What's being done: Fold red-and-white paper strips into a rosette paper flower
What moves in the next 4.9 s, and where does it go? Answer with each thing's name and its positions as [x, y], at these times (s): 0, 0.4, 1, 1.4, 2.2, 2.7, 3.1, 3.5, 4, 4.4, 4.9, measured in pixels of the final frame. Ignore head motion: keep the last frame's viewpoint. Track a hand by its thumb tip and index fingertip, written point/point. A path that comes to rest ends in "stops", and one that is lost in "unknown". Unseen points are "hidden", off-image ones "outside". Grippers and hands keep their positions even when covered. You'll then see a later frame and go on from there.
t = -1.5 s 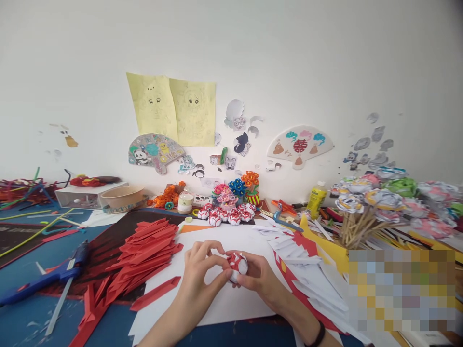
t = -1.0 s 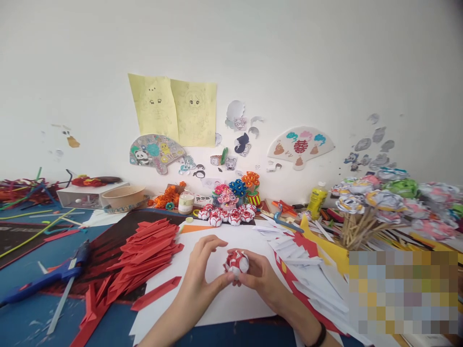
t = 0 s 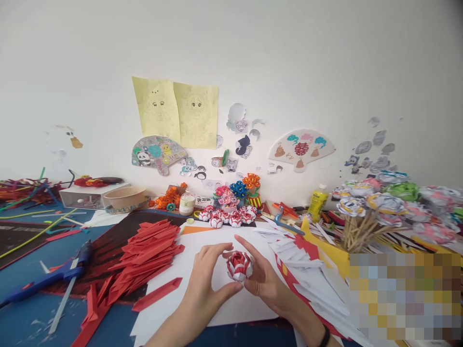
red-and-white paper flower: [239, 266] [236, 270] [236, 277] [239, 278] [238, 275] [238, 271] [237, 272] [238, 272] [238, 270] [240, 277] [238, 281]
left hand: [239, 280]/[233, 246] [233, 279]/[234, 253] [232, 285]/[238, 259] [232, 288]/[236, 261] [235, 288]/[233, 259] [237, 284]/[231, 251] [237, 284]/[228, 251] [239, 279]/[228, 247] [240, 283]/[229, 246] [238, 290]/[235, 254] [236, 289]/[236, 262]
right hand: [248, 283]/[238, 237] [250, 289]/[233, 243] [250, 264]/[230, 267] [249, 261]/[230, 267] [253, 264]/[233, 276] [248, 286]/[231, 271] [243, 288]/[232, 278] [240, 281]/[232, 277] [260, 267]/[232, 268] [257, 270]/[229, 265] [256, 274]/[228, 271]

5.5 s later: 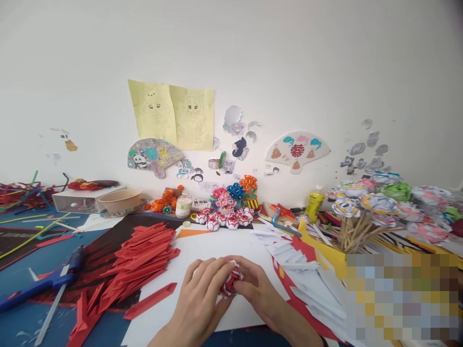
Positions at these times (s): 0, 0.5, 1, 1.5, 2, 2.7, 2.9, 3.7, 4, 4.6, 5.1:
red-and-white paper flower: [231, 280] [233, 283] [234, 281] [232, 282] [230, 284] [232, 279] [232, 273] [227, 265] stops
left hand: [225, 285]/[233, 265] [224, 286]/[232, 264] [227, 284]/[236, 265] [235, 301]/[242, 263] [229, 288]/[240, 268] [232, 288]/[239, 264] [228, 283]/[235, 261] [226, 276]/[221, 252] [225, 276]/[218, 252] [226, 276]/[218, 251] [227, 281]/[222, 257]
right hand: [232, 284]/[224, 260] [234, 290]/[222, 269] [231, 281]/[222, 264] [233, 276]/[222, 259] [236, 284]/[226, 272] [239, 278]/[229, 266] [238, 273]/[230, 259] [233, 275]/[231, 246] [233, 274]/[230, 248] [242, 269]/[237, 257] [244, 277]/[238, 272]

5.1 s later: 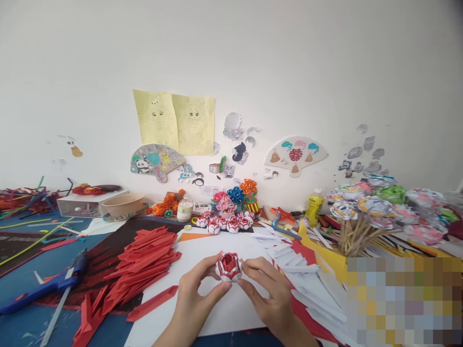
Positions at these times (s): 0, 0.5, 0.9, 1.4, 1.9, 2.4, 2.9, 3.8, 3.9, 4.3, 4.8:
left hand: [228, 282]/[223, 258] [229, 283]/[223, 259] [229, 281]/[224, 257] [229, 283]/[223, 255] [231, 290]/[227, 262] [227, 281]/[231, 254] [225, 273]/[228, 250] [232, 276]/[232, 257] [231, 276]/[231, 257] [230, 280]/[229, 259] [230, 283]/[231, 260]
right hand: [244, 278]/[239, 273] [246, 282]/[237, 271] [248, 279]/[239, 262] [251, 271]/[244, 270] [251, 282]/[247, 292] [249, 264]/[242, 247] [246, 274]/[240, 249] [236, 271]/[233, 254] [236, 270]/[233, 254] [237, 266]/[233, 256] [237, 271]/[233, 257]

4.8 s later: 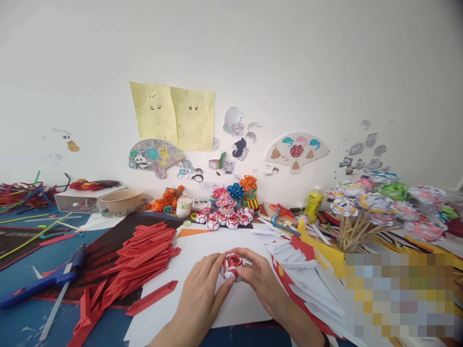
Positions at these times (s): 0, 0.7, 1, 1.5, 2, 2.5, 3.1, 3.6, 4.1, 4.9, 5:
red-and-white paper flower: [231, 267] [231, 271] [230, 270] [230, 268] [239, 275] [241, 267] [238, 271] [238, 268] [234, 265] [232, 268] [232, 269]
left hand: [229, 279]/[230, 256] [231, 279]/[228, 265] [229, 279]/[227, 264] [229, 276]/[227, 261] [232, 286]/[236, 258] [223, 266]/[227, 258] [226, 273]/[231, 258] [228, 281]/[227, 267] [230, 278]/[224, 259] stops
right hand: [236, 267]/[232, 253] [234, 272]/[229, 258] [232, 277]/[226, 256] [237, 276]/[226, 253] [229, 298]/[228, 253] [232, 282]/[235, 254] [229, 287]/[233, 251] [231, 288]/[236, 255] [233, 282]/[228, 251] [231, 286]/[228, 262] [231, 285]/[228, 260]

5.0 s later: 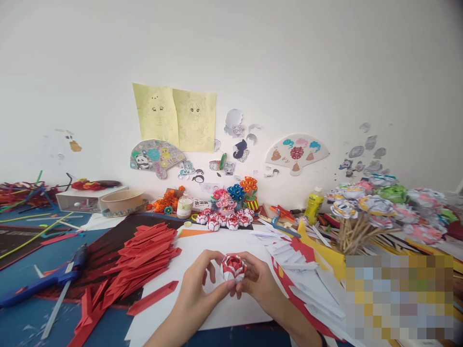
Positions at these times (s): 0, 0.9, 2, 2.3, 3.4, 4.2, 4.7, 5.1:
red-and-white paper flower: [233, 269] [233, 268] [231, 269] [232, 267] [233, 257] stops
left hand: [232, 278]/[226, 263] [232, 281]/[228, 255] [228, 276]/[231, 261] [228, 274]/[231, 257] [226, 270]/[227, 247] [226, 267]/[228, 248] [227, 265]/[227, 250] [227, 263]/[226, 259]
right hand: [232, 285]/[229, 261] [231, 280]/[229, 256] [228, 278]/[236, 270] [229, 273]/[235, 266] [230, 272]/[231, 244] [234, 266]/[230, 243] [234, 271]/[230, 248] [231, 272]/[227, 255]

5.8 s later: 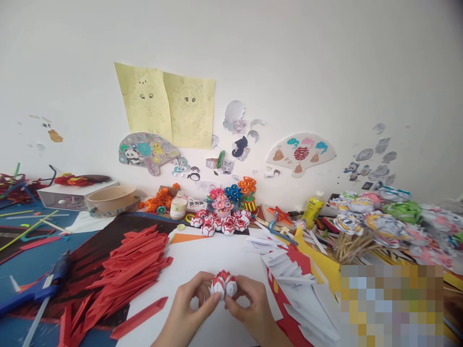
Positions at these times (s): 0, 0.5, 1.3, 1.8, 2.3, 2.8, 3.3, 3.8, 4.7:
left hand: [221, 291]/[221, 286] [218, 286]/[218, 276] [220, 290]/[218, 282] [222, 295]/[221, 282] [215, 288]/[219, 265] [215, 289]/[220, 265] [215, 290]/[222, 269] [217, 294]/[225, 273] [213, 308]/[223, 299]
right hand: [225, 296]/[225, 298] [224, 296]/[220, 278] [231, 294]/[230, 298] [236, 298]/[228, 292] [228, 296]/[228, 264] [224, 301]/[229, 262] [223, 303]/[227, 262] [225, 302]/[225, 269] [222, 308]/[228, 273]

